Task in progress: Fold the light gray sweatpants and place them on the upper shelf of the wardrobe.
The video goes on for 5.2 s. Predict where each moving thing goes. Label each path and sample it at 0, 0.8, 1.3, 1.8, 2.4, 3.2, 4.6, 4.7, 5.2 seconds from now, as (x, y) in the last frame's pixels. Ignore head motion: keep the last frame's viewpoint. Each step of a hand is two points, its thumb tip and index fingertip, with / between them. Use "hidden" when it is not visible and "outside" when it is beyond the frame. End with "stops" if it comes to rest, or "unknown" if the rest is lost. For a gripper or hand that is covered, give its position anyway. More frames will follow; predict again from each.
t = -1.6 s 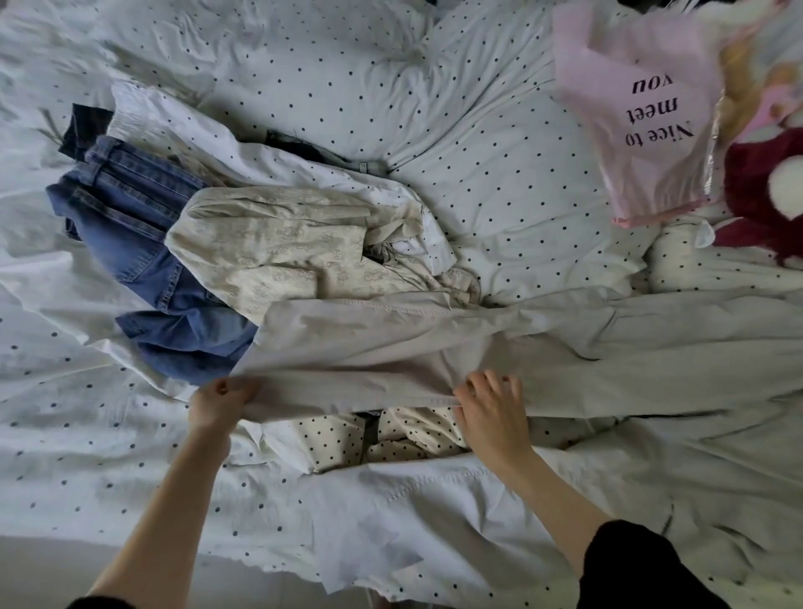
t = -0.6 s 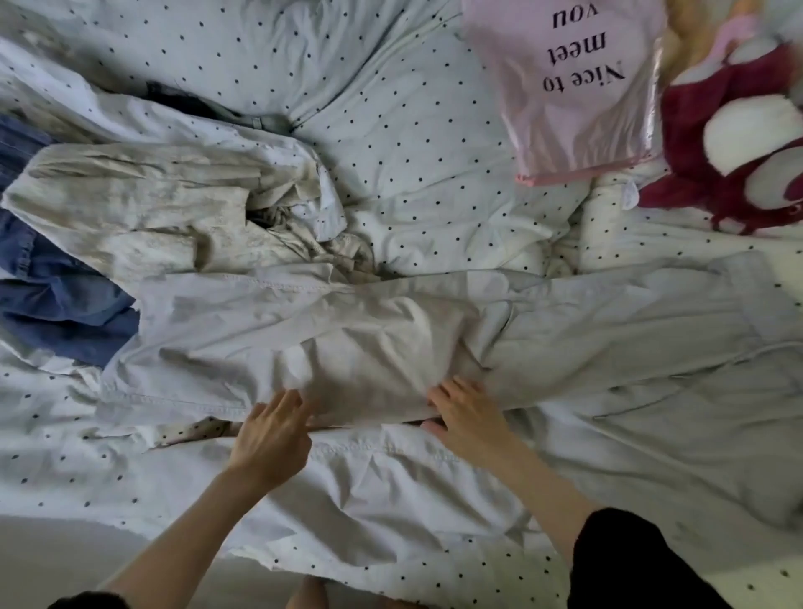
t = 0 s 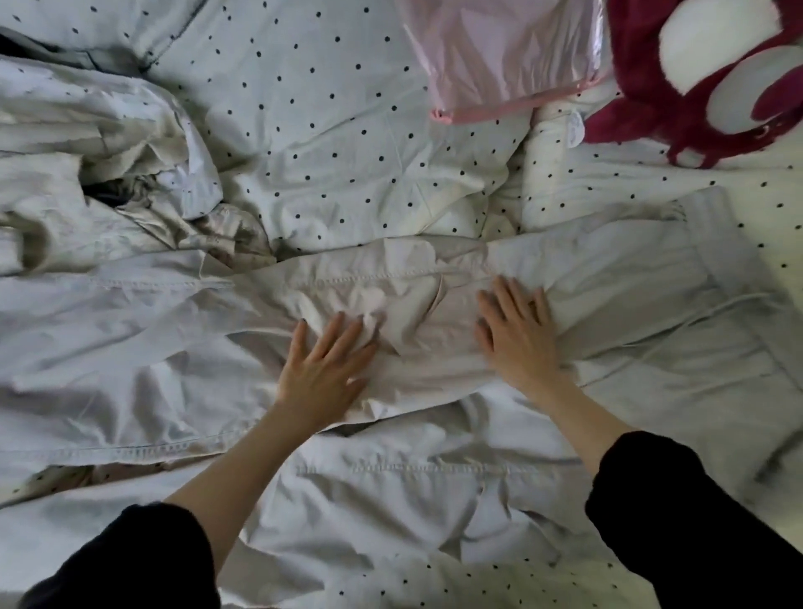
light gray sweatpants: (414, 370) (394, 438) (467, 440) (503, 448) (492, 321) (414, 363) (339, 381) (338, 378) (327, 384)
left hand: (355, 396)/(366, 350) (464, 591)/(498, 534) (569, 584)/(566, 518) (555, 489)/(548, 467) (448, 242)/(442, 239) (343, 441)/(338, 405) (164, 510)/(143, 472) (178, 491)/(147, 452) outside
right hand: (480, 322)/(486, 299) (663, 569)/(650, 507) (765, 498)/(743, 449) outside (710, 197)/(690, 186) (495, 371)/(489, 320) (245, 459)/(220, 417) (237, 442)/(214, 400) (118, 403)/(143, 388)

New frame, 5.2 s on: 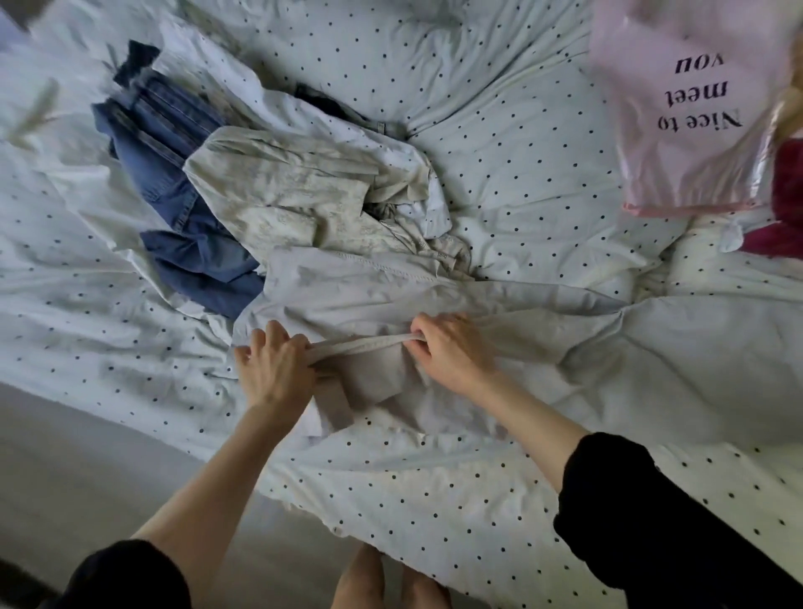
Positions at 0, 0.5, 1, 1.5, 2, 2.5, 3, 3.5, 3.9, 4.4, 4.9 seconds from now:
light gray sweatpants: (546, 358) (536, 313) (488, 322) (463, 308) (435, 309) (522, 311) (525, 330) (545, 329) (664, 351) (639, 357) (617, 336)
left hand: (294, 358)/(300, 343) (284, 239)/(282, 238) (284, 270)/(266, 291) (267, 275)/(258, 283) (224, 282)/(212, 289) (394, 298)/(408, 277) (343, 294)/(334, 296) (366, 289)/(363, 276) (551, 329)/(540, 311) (473, 325)/(462, 327) (490, 270)/(473, 251)
right hand: (407, 333)/(416, 330) (411, 247)/(421, 256) (333, 310)/(347, 287) (307, 291)/(327, 260) (271, 322)/(280, 296) (433, 252)/(409, 259) (388, 323)/(404, 291) (416, 297)/(419, 291) (597, 313)/(562, 312) (515, 357)/(522, 324) (503, 308)/(497, 285)

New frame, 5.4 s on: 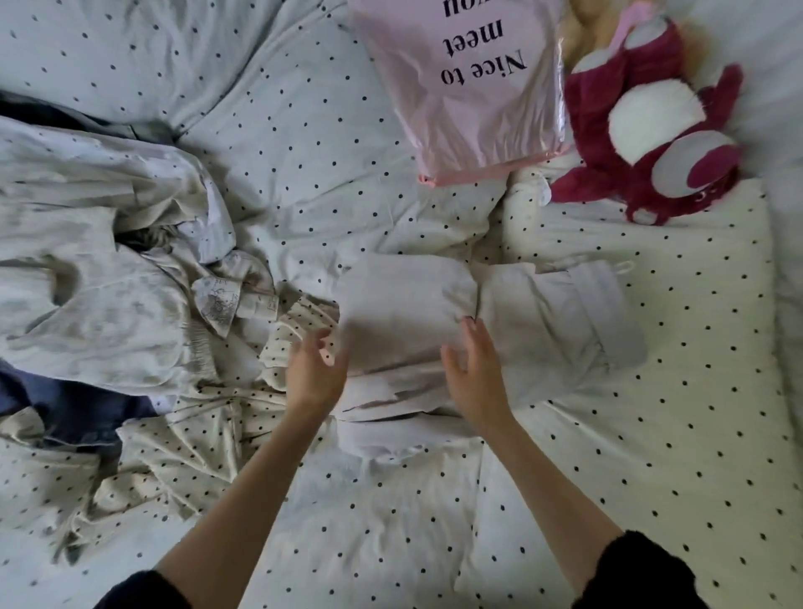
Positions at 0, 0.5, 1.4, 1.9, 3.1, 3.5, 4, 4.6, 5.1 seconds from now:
light gray sweatpants: (464, 339) (460, 343) (469, 339) (472, 327) (472, 317) (470, 305) (469, 329) hidden hidden
left hand: (349, 346)/(331, 330) (370, 368)/(352, 353) (475, 374)/(506, 330) (452, 321)/(470, 295) (412, 305)/(439, 311) (408, 304)/(430, 304) (397, 363)/(436, 333) unknown
right hand: (444, 345)/(457, 316) (399, 362)/(415, 324) (548, 309)/(531, 305) (480, 361)/(496, 329) (439, 346)/(479, 320) (469, 355)/(474, 324) (490, 392)/(482, 357) outside unknown

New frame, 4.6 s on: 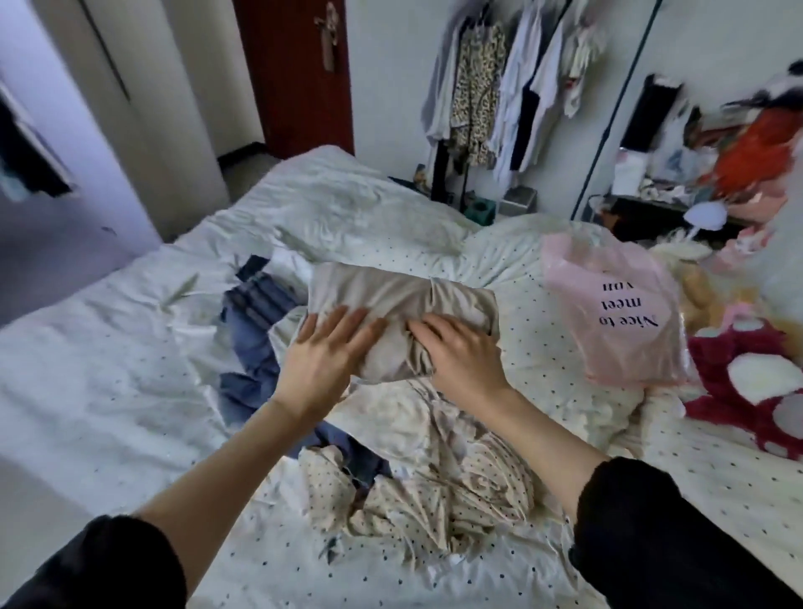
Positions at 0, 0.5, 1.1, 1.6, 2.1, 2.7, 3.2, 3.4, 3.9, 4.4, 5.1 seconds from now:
light gray sweatpants: (401, 316) outside outside outside outside outside outside outside outside outside outside
left hand: (346, 351)/(371, 323) outside outside outside outside outside outside outside outside outside outside
right hand: (440, 344)/(418, 326) outside outside outside outside outside outside outside outside outside outside

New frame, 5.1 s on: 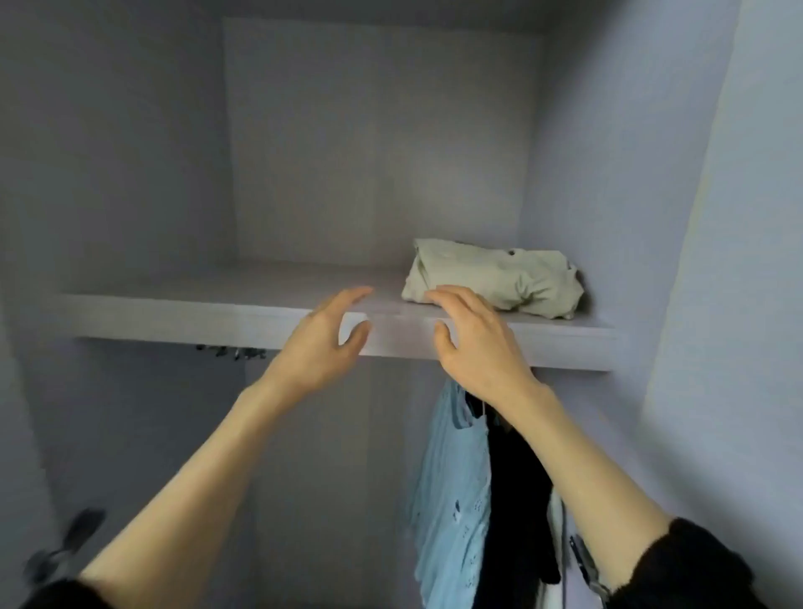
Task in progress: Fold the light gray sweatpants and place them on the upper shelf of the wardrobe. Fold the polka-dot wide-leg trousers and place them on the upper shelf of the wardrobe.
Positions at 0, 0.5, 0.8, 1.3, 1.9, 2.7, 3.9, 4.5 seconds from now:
left hand: (370, 318)/(372, 283) outside unknown
right hand: (440, 320)/(428, 288) outside unknown

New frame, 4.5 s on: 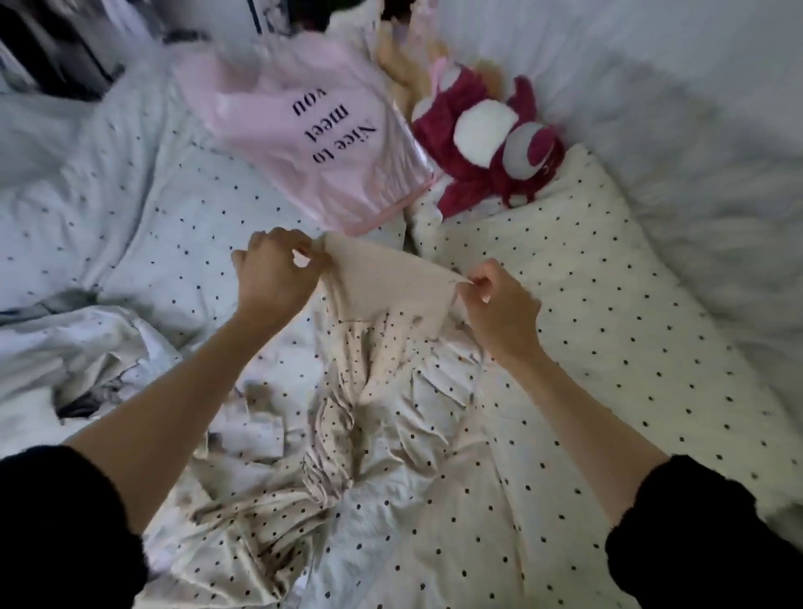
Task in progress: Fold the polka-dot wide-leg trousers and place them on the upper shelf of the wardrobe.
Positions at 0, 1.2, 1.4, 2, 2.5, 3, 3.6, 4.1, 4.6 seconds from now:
cream polka-dot wide-leg trousers: (345, 427) hidden hidden hidden (478, 343) (565, 409) (486, 448) (466, 420) (414, 417)

